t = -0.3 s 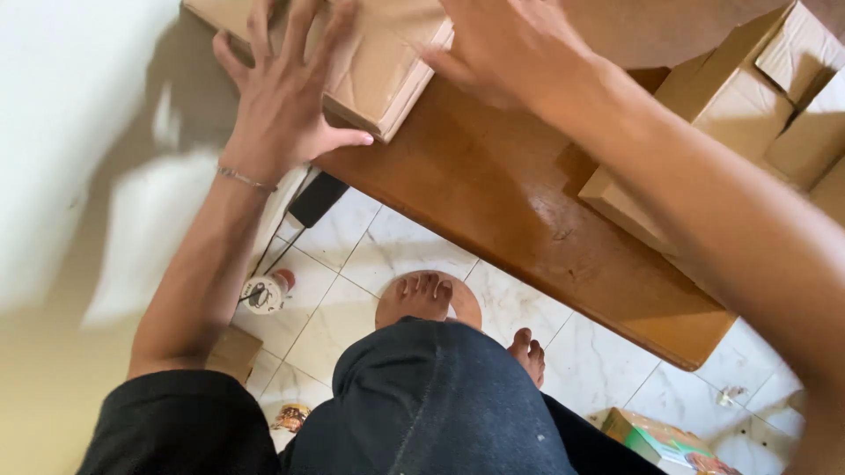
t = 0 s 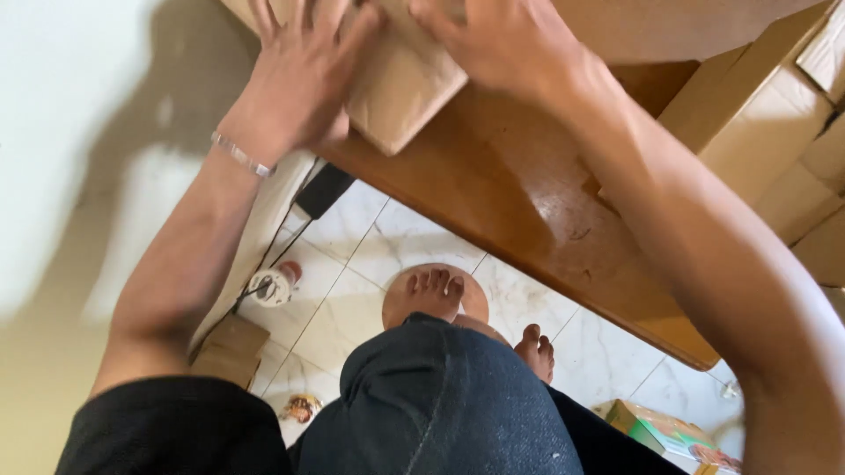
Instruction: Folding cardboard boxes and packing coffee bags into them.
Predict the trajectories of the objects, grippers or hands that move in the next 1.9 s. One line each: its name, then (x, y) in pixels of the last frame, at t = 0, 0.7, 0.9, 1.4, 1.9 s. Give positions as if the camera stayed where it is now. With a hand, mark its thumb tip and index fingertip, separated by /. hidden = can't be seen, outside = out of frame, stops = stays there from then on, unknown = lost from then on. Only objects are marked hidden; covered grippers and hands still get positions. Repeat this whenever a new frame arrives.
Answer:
small brown cardboard box: (393, 63) (539, 149) (548, 167) (536, 167) (545, 161)
left hand: (331, 110)/(370, 14) (464, 179)/(522, 205) (491, 194)/(532, 223) (457, 159)/(481, 193) (449, 166)/(477, 180)
right hand: (421, 2)/(456, 5) (533, 164)/(626, 90) (564, 162)/(629, 109) (576, 173)/(625, 127) (577, 172)/(634, 127)

